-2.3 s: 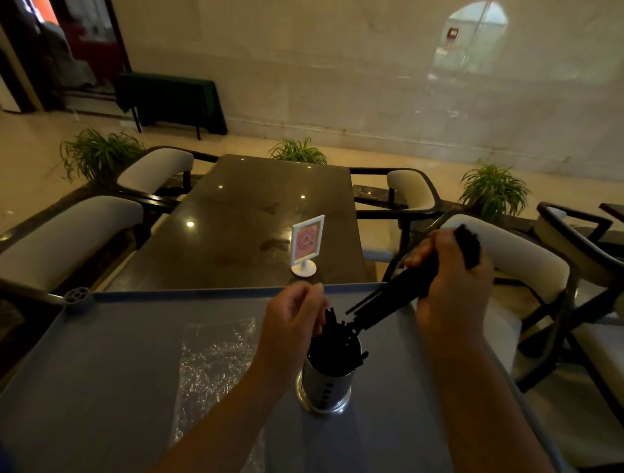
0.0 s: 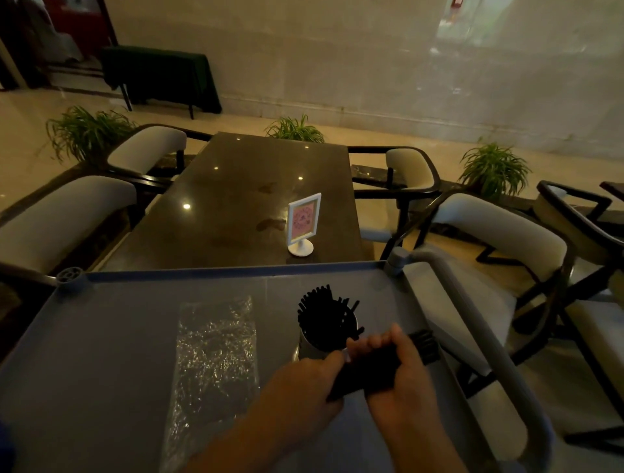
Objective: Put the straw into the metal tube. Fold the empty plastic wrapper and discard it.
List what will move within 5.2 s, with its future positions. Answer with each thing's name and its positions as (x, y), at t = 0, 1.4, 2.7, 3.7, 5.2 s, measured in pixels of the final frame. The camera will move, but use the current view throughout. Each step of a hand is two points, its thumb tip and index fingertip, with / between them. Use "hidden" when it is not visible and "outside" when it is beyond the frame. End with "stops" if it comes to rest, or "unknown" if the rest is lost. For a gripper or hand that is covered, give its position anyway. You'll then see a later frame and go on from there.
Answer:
bundle of black straws: (380, 365) (368, 299) (330, 312) (326, 303) (333, 310)
left hand: (347, 385)/(349, 355) (347, 350)/(315, 292) (328, 323)/(319, 297) (327, 326)/(325, 283) (211, 344)/(218, 343)
right hand: (392, 328)/(383, 340) (349, 289)/(348, 297) (323, 318)/(329, 295) (319, 303)/(322, 284) (256, 352)/(251, 340)

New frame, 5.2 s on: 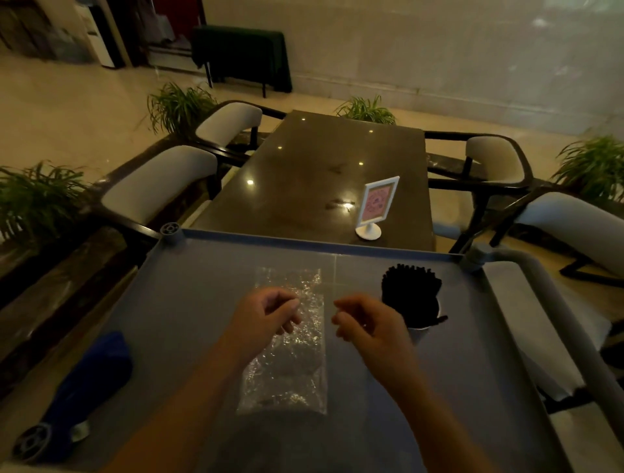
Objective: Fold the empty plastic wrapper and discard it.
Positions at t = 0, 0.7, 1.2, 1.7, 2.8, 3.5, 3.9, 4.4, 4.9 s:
clear plastic wrapper: (288, 343) (283, 338) (284, 329) (285, 305) (287, 316) (289, 295) (290, 293) (288, 293) (288, 283)
left hand: (295, 304)/(300, 305) (250, 334)/(240, 340) (249, 327)/(247, 330) (252, 298)/(260, 301) (253, 259)/(255, 275) (252, 268)/(251, 252) (252, 273)/(255, 274) (243, 260)/(235, 243) (248, 275)/(249, 280)
right hand: (339, 318)/(335, 307) (315, 332)/(320, 339) (317, 333)/(321, 331) (321, 307)/(324, 311) (337, 272)/(327, 281) (326, 282)/(319, 278) (330, 280)/(330, 286) (332, 277)/(327, 275) (333, 271)/(330, 279)

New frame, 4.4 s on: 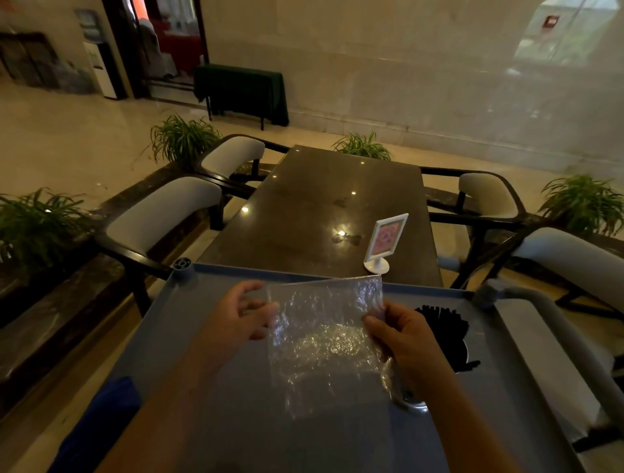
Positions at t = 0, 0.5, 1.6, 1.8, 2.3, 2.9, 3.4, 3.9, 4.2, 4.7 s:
clear plastic wrapper: (325, 339) (324, 330) (329, 347) (326, 338) (318, 377) (317, 342) (328, 341) (339, 332) (333, 328) (334, 329)
left hand: (278, 305)/(266, 285) (282, 320)/(283, 325) (291, 320)/(280, 334) (294, 332)/(284, 319) (304, 364)/(313, 349) (308, 335)/(311, 325) (315, 335)/(321, 326) (318, 329)/(325, 308) (311, 320)/(324, 305) (309, 316)/(323, 304)
right hand: (367, 322)/(361, 319) (368, 316)/(365, 324) (377, 317)/(367, 331) (368, 344)/(371, 325) (343, 340)/(329, 293) (323, 341)/(318, 329) (339, 342)/(336, 339) (353, 331)/(343, 315) (357, 322)/(353, 317) (358, 322)/(352, 309)

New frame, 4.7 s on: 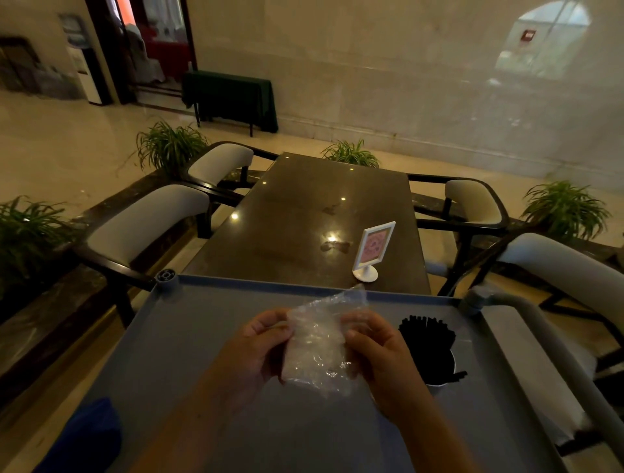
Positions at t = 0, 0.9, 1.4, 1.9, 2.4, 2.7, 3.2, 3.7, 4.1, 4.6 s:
clear plastic wrapper: (320, 344) (313, 351) (314, 356) (315, 360) (311, 361) (302, 371) (286, 347) (203, 416) outside outside
left hand: (294, 331)/(308, 319) (318, 350)/(308, 327) (317, 349)/(316, 338) (313, 348)/(315, 340) (309, 347)/(309, 336) (306, 347)/(304, 347) (266, 345)/(263, 345) (180, 441)/(175, 421) outside outside
right hand: (345, 336)/(338, 323) (329, 340)/(334, 314) (319, 354)/(332, 305) (319, 353)/(331, 307) (315, 353)/(325, 305) (306, 363)/(311, 307) (328, 321)/(325, 315) (213, 423)/(206, 413) outside outside

